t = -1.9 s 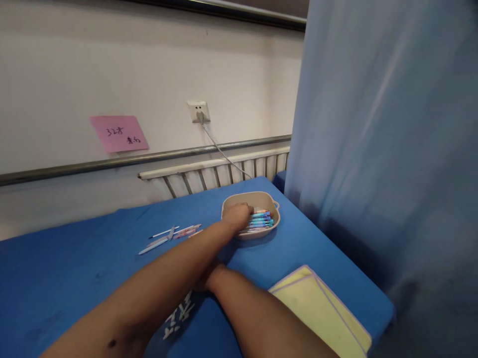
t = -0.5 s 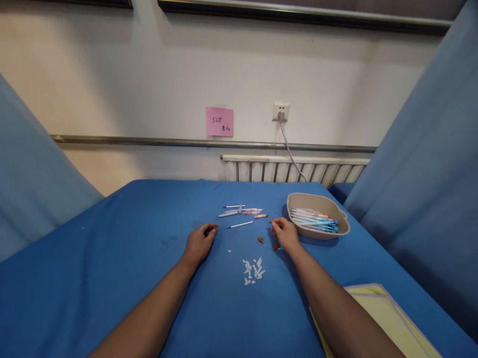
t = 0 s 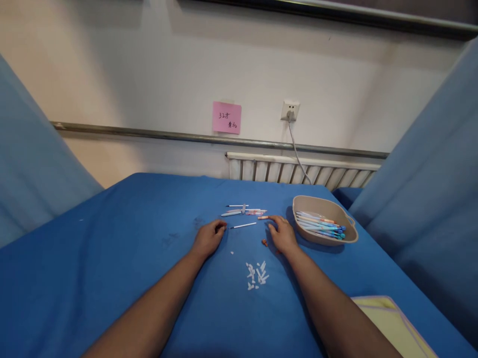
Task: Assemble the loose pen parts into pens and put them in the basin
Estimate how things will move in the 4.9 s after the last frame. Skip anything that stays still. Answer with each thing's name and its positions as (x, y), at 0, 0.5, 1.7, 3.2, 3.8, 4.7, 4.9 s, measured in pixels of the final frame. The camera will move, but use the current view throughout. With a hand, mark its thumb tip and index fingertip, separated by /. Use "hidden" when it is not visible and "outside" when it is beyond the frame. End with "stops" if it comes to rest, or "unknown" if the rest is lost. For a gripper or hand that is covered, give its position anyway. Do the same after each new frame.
white pen refill: (243, 226) (243, 226) (246, 226) (241, 236) stops
orange patterned pen top: (264, 218) (264, 223) hidden (271, 236) stops
left hand: (224, 228)/(227, 226) (233, 216)/(238, 211) (238, 226)/(238, 229) (229, 234)/(228, 234) (231, 236)/(230, 237) (232, 237)/(231, 238) (233, 238)/(232, 240)
right hand: (271, 225)/(267, 218) (265, 226)/(262, 222) (255, 233)/(251, 224) (245, 239)/(242, 238) stops

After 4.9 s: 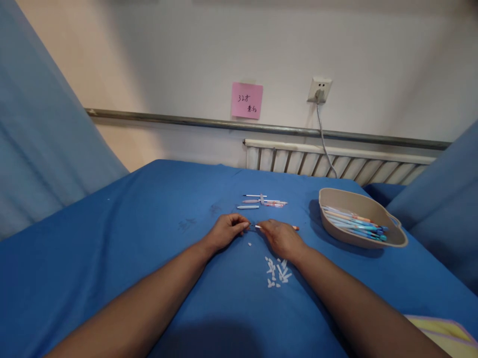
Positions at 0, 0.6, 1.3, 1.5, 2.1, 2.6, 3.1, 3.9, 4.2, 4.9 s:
light blue pen barrel: (248, 207) (248, 207) (248, 207) (249, 206) (251, 215) (252, 217) (254, 220) (259, 224) (262, 229) (269, 221)
white pen refill: (258, 227) (257, 228) (260, 223) (269, 215) (269, 218) (267, 220) (267, 221) (277, 228) (281, 232) (276, 211)
left hand: (250, 225)/(249, 228) (252, 227)/(250, 231) (250, 225)/(251, 218) (247, 212)/(251, 205) (251, 217)/(251, 218) (251, 217)/(252, 218) (253, 219)/(254, 220) (267, 227)/(266, 225) (274, 233)/(269, 230) (274, 230)/(273, 228)
right hand: (262, 230)/(257, 227) (259, 232)/(256, 225) (264, 226)/(256, 219) (271, 219)/(264, 212) (273, 221)/(265, 216) (273, 223)/(264, 219) (273, 223)/(264, 221) (272, 213)/(269, 218) (284, 202)/(269, 210) (304, 185)/(290, 193)

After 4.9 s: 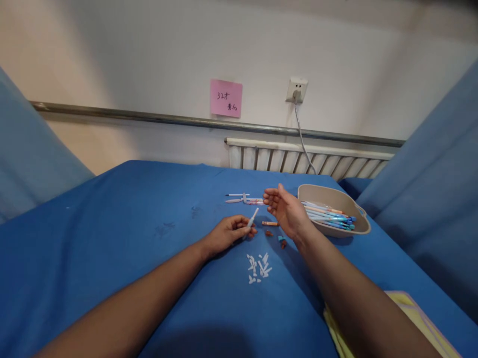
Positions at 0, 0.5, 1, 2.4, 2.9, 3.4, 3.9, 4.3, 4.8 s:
light blue pen barrel: (251, 222) (243, 215) (244, 215) (253, 226) (248, 216) (231, 208) (217, 203) (227, 203) (240, 218)
white pen refill: (256, 212) (249, 205) (251, 206) (263, 222) (255, 209) (237, 194) (224, 189) (234, 194) (252, 214)
pink patterned pen top: (255, 203) (255, 203) (255, 203) (255, 203) (255, 203) (255, 203) (247, 204) (254, 207) (264, 212)
left hand: (253, 231)/(254, 229) (246, 222)/(246, 221) (246, 222)/(245, 222) (252, 232)/(253, 233) (247, 223)/(249, 224) (234, 209)/(236, 209) (222, 203)/(225, 203) (229, 208)/(230, 209) (241, 222)/(243, 222)
right hand: (280, 186)/(268, 194) (288, 231)/(283, 230) (268, 233)/(264, 228) (271, 218)/(270, 214) (274, 217)/(275, 215) (272, 230)/(269, 230) (256, 207)/(253, 205) unknown

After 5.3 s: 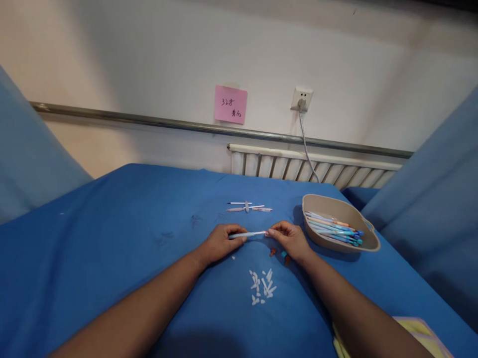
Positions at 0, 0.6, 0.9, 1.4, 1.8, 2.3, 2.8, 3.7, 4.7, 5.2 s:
light blue pen barrel: (241, 235) (242, 237) (242, 238) (242, 239) (242, 238) (244, 238) (251, 243) (226, 214) (245, 229) (249, 230)
white pen refill: (258, 233) (255, 237) (255, 239) (254, 238) (256, 238) (258, 238) (257, 242) (231, 209) (251, 225) (255, 226)
translucent grey pen barrel: (247, 207) (247, 207) (247, 207) (247, 207) (247, 207) (247, 207) (247, 207) (246, 207) (265, 223) (272, 214)
left hand: (247, 239)/(250, 237) (249, 240)/(251, 240) (250, 243)/(251, 242) (250, 243)/(251, 243) (251, 242)/(253, 241) (250, 242)/(256, 240) (252, 245)/(253, 248) (229, 214)/(230, 218) (247, 230)/(247, 234) (251, 231)/(249, 235)
right hand: (269, 231)/(269, 234) (266, 241)/(263, 239) (265, 241)/(262, 241) (265, 241)/(262, 242) (266, 241)/(263, 241) (266, 239)/(264, 243) (264, 243)/(262, 244) (248, 208)/(249, 206) (266, 223)/(263, 223) (271, 219)/(268, 216)

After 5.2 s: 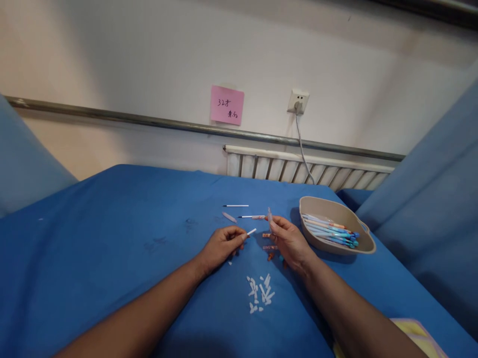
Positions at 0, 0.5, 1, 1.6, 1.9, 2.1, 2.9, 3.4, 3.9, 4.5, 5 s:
light blue pen barrel: (246, 235) (244, 231) (232, 238) (238, 243) (237, 246) (236, 245) (236, 241) (250, 243) (237, 251) (241, 253) (256, 233)
white pen refill: (252, 231) (249, 226) (245, 222) (242, 220) (243, 223) (244, 223) (240, 219) (259, 237) (259, 236) (261, 237) (273, 228)
translucent grey pen barrel: (270, 218) (263, 227) (258, 236) (260, 238) (260, 237) (259, 237) (254, 243) (251, 251) stops
left hand: (249, 236)/(247, 240) (246, 232)/(246, 237) (240, 225)/(245, 229) (242, 233)/(244, 230) (243, 234)/(244, 231) (244, 235)/(243, 231) (240, 231)/(241, 226) (252, 245)/(253, 241) (247, 234)/(252, 239) (247, 232)/(253, 239) (242, 231)/(245, 246)
right hand: (270, 223)/(266, 220) (263, 232)/(262, 229) (255, 240)/(258, 239) (259, 238)/(259, 231) (259, 238)/(258, 225) (259, 238)/(258, 222) (253, 251)/(250, 235) (255, 239)/(253, 236) (268, 227)/(267, 234) (257, 237)/(256, 243) (274, 224)/(273, 230)

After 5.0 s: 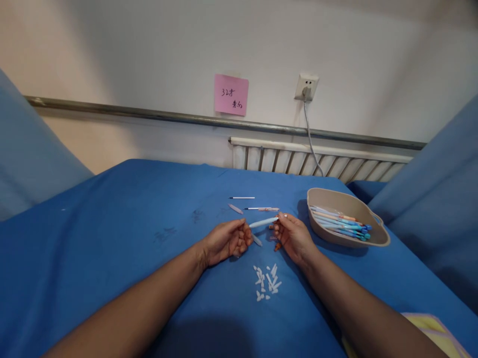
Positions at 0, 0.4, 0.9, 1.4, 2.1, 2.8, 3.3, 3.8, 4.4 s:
light blue pen barrel: (261, 223) (259, 228) (251, 222) (249, 223) (259, 232) (239, 232) (232, 224) (233, 231) (256, 229)
white pen refill: (279, 218) (275, 219) hidden hidden (264, 228) (249, 212) (239, 205) (242, 209) (263, 225)
left hand: (248, 220)/(250, 236) (254, 227)/(254, 234) (253, 224)/(249, 221) (252, 224)/(248, 224) (261, 234)/(262, 238) (249, 220)/(251, 215) (239, 214)/(242, 211) (241, 217)/(243, 214) (256, 232)/(256, 231)
right hand: (279, 214)/(278, 220) (273, 218)/(270, 223) (269, 221)/(261, 233) (266, 225)/(259, 240) (270, 221)/(268, 239) (287, 232)/(287, 233) (284, 225)/(282, 222) (278, 227)/(278, 229) (275, 219)/(273, 223)

